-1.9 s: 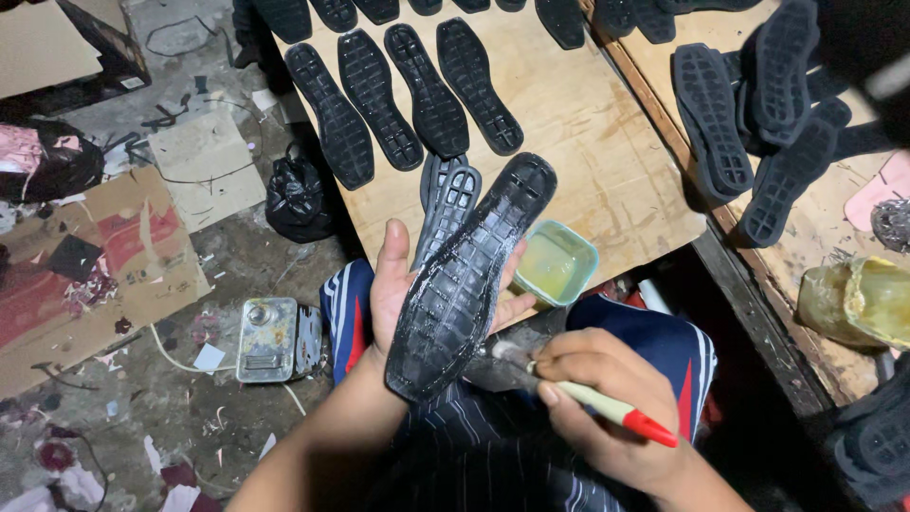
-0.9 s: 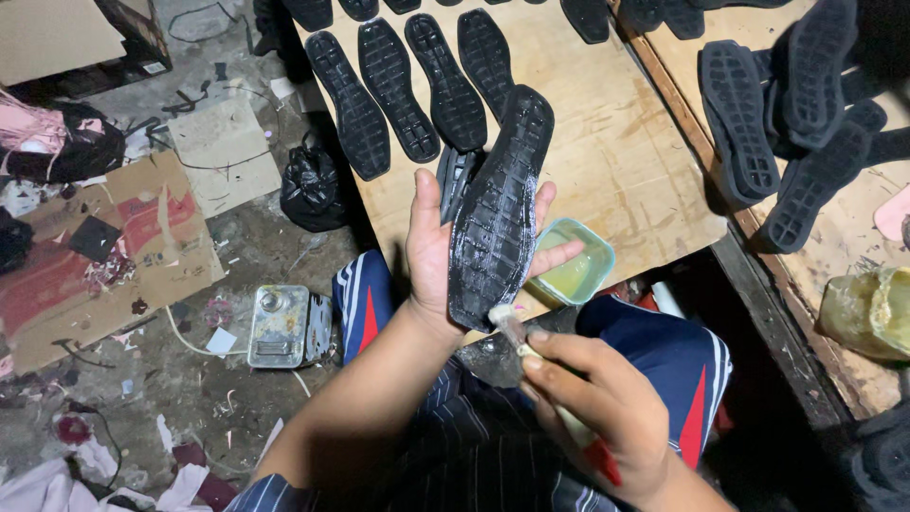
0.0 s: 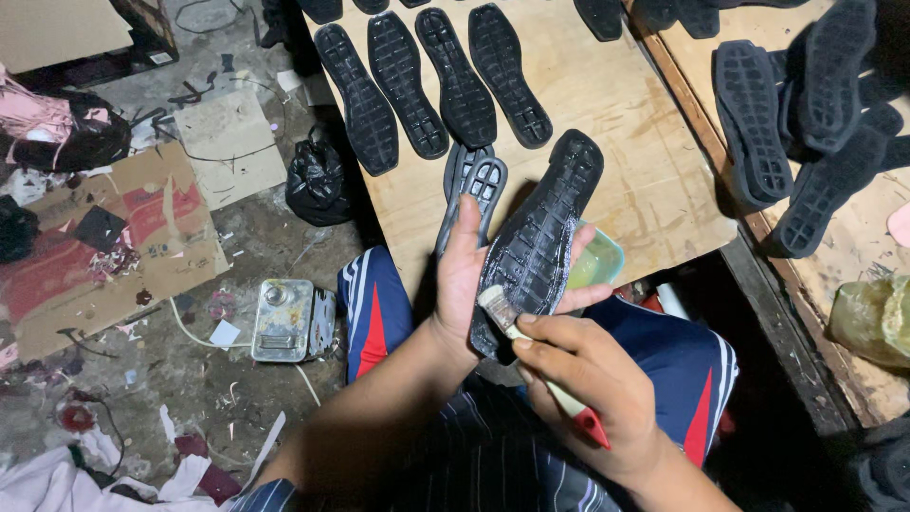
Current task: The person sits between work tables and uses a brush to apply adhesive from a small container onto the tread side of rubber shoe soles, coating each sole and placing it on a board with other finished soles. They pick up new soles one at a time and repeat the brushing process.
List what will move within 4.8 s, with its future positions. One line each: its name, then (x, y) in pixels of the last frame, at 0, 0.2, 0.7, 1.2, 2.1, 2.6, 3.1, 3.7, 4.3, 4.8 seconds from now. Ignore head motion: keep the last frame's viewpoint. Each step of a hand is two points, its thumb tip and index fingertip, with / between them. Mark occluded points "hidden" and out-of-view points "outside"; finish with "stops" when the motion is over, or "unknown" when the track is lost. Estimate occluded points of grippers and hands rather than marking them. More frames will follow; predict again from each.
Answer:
black rubber shoe sole: (537, 245) (527, 246) (472, 242) (477, 240) (547, 254) (528, 231) (521, 260) (489, 319) (462, 331) (467, 331)
cream brush with red-tipped handle: (546, 370) (548, 410) (599, 280) (630, 310) (561, 378) (573, 404) (663, 383) (609, 294) (674, 271) (640, 283)
left hand: (458, 193)/(575, 204) (454, 195)/(552, 194) (397, 206)/(495, 195) (396, 197)/(503, 196) (472, 199)/(581, 217) (431, 191)/(547, 186) (390, 231)/(548, 220) (417, 268)/(528, 282) (382, 277)/(506, 306) (380, 270)/(510, 302)
right hand: (527, 370)/(525, 344) (526, 419)/(518, 396) (595, 292)/(590, 271) (617, 314)/(623, 300) (544, 386)/(544, 365) (554, 412)/(559, 386) (627, 379)/(644, 353) (594, 300)/(600, 278) (672, 266)/(674, 254) (629, 299)/(615, 274)

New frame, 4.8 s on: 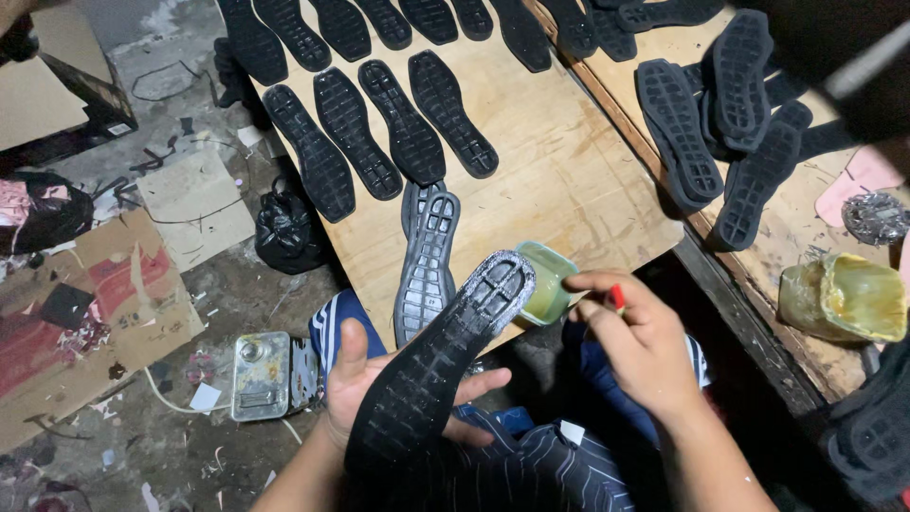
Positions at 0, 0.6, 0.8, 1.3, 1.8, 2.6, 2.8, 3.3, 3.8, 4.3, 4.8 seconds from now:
black rubber shoe sole: (437, 367) (457, 281) (471, 248) (515, 119) (503, 106) (499, 114) stops
black rubber shoe sole: (428, 265) (428, 265) (428, 265) (428, 265) (428, 265) (428, 265) (428, 265) (460, 257) (452, 317) (327, 427) (405, 417)
cream brush with red-tipped handle: (600, 296) (612, 339) (685, 347) (666, 356) (658, 355) (655, 354) (655, 353) (658, 336) (582, 289) (554, 278) (605, 308)
left hand: (343, 318)/(475, 332) (407, 238)/(454, 225) (435, 200)/(467, 198) (481, 72)/(502, 71) (455, 65)/(467, 91) (449, 72)/(454, 94) (433, 75)/(444, 87) (442, 340)/(400, 293) (419, 361)/(397, 315) (224, 369)/(259, 317) (364, 330)/(412, 311)
right hand: (592, 312)/(576, 290) (585, 345)/(574, 296) (734, 298)/(682, 292) (721, 320)/(671, 313) (713, 320)/(660, 313) (709, 324)/(659, 317) (711, 322)/(659, 315) (725, 318)/(662, 311) (577, 299)/(578, 282) (546, 283)/(554, 270) (596, 310)/(606, 296)

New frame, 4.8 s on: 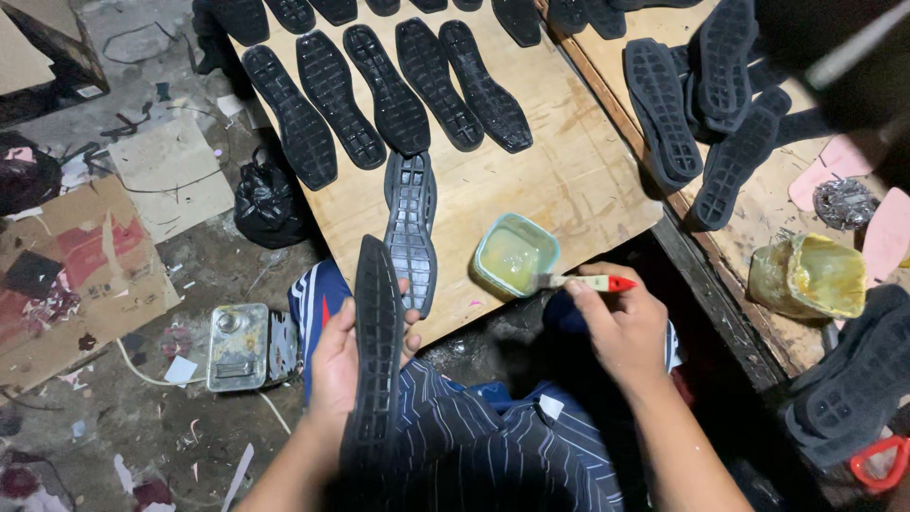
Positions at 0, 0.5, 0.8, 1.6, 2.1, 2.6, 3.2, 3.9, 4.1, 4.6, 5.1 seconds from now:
black rubber shoe sole: (375, 363) (394, 323) (448, 283) (463, 263) (458, 254) (477, 261) (455, 236) (449, 237) (457, 238) (431, 216) (411, 254)
cream brush with red-tipped handle: (583, 283) (583, 296) (586, 298) (559, 329) (532, 350) (552, 323) (578, 338) (536, 360) (556, 333) (527, 373) (622, 359)
left hand: (342, 299)/(393, 282) (367, 281)/(413, 266) (393, 264)/(451, 226) (400, 251)/(462, 207) (403, 248)/(450, 200) (413, 242)/(488, 211) (401, 219)/(452, 178) (415, 225)/(431, 172) (434, 232)/(444, 175) (398, 205)/(402, 150) (304, 239)/(420, 188)
right hand: (574, 285)/(585, 272) (602, 276)/(583, 287) (601, 292)/(584, 281) (546, 333)/(547, 320) (511, 356)/(518, 338) (532, 336)/(537, 308) (553, 349)/(560, 326) (510, 368)/(523, 342) (524, 347)/(539, 319) (507, 387)/(512, 360) (613, 372)/(614, 348)

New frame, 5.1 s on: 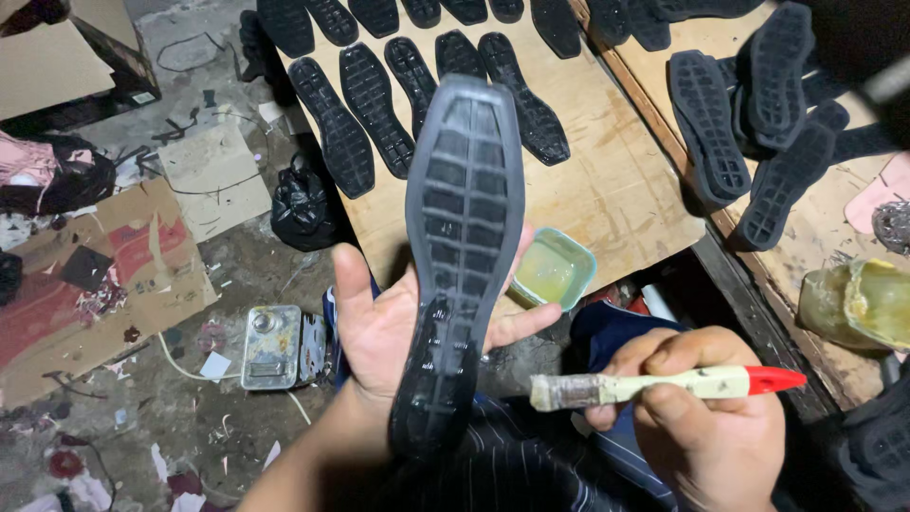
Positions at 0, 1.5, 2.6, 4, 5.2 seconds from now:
black rubber shoe sole: (455, 270) (472, 349) (432, 337) (490, 349) (456, 370)
cream brush with red-tipped handle: (665, 385) (636, 318) (605, 269) (584, 321) (601, 301)
left hand: (349, 250)/(462, 203) (432, 277)/(522, 284) (365, 279)/(448, 261) (450, 269)/(530, 256) (416, 293)/(505, 287)
right hand: (656, 398)/(657, 373) (605, 318)/(616, 298) (592, 274)/(596, 261) (567, 332)/(569, 315) (592, 317)/(592, 302)

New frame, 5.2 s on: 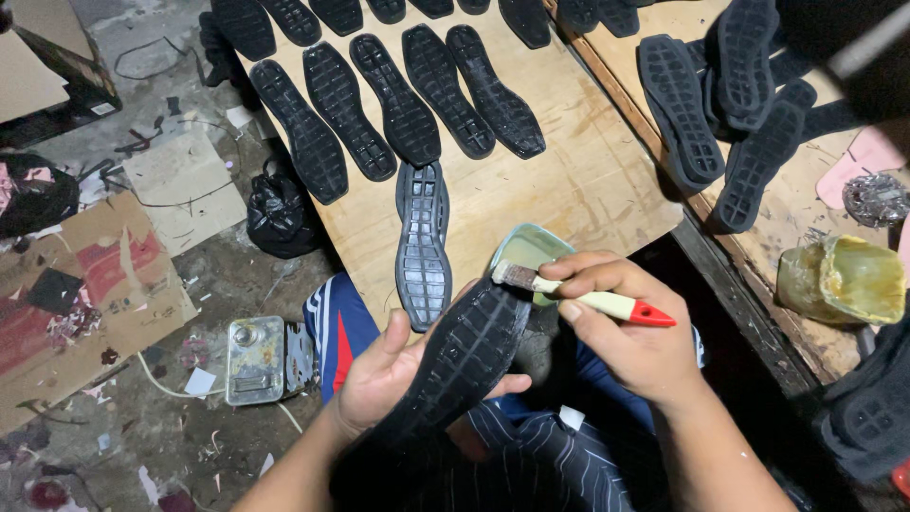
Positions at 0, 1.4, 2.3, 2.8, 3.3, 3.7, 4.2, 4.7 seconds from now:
black rubber shoe sole: (441, 377) (444, 374) (454, 322) (440, 264) (427, 247) (403, 261) (380, 286) (450, 273)
cream brush with red-tipped handle: (583, 296) (598, 288) (557, 296) (486, 389) (485, 388) (591, 281) (581, 271) (589, 305)
left hand: (395, 301)/(486, 288) (398, 311)/(483, 295) (398, 255)/(493, 262) (384, 196)/(457, 173) (361, 186)/(436, 161) (338, 210)/(411, 190) (316, 242)/(390, 227) (407, 244)/(482, 227)
right hand: (575, 313)/(574, 298) (586, 286)/(590, 272) (523, 309)/(526, 293) (475, 400)/(475, 380) (477, 406)/(465, 384) (578, 288)/(579, 269) (569, 280)/(576, 264) (576, 315)/(579, 293)

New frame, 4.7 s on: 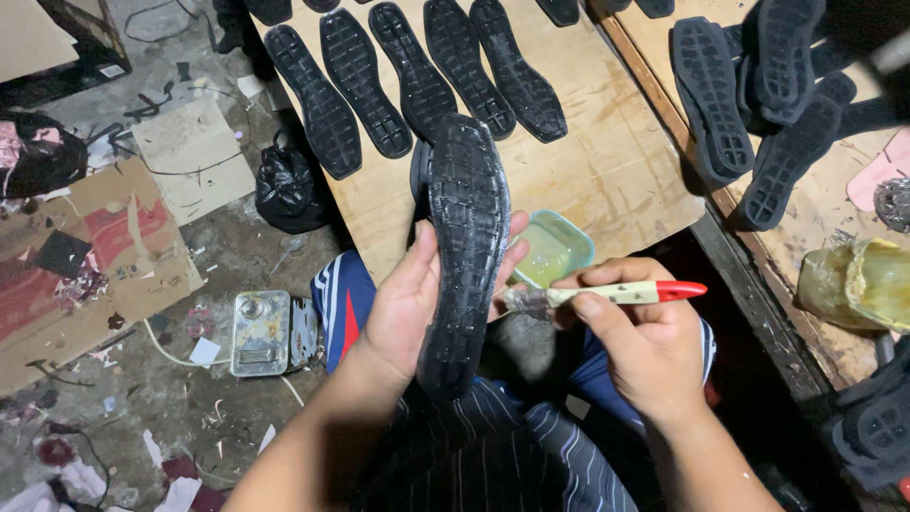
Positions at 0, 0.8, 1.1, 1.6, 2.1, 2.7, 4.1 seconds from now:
black rubber shoe sole: (464, 256) (451, 227) (445, 219) (449, 221) (485, 247) (490, 312) (479, 327)
cream brush with red-tipped handle: (604, 296) (545, 367) (554, 377) (545, 411) (535, 343) (567, 318) (578, 298)
left hand: (420, 224)/(499, 210) (403, 194)/(468, 166) (396, 186)/(453, 152) (398, 184)/(455, 148) (436, 206)/(506, 183) (433, 246)/(527, 246) (419, 262)/(507, 245)
right hand: (590, 305)/(595, 283) (523, 383)/(523, 361) (527, 383)/(533, 357) (528, 425)/(514, 376) (521, 357)/(518, 330) (550, 329)/(545, 304) (540, 307)/(548, 281)

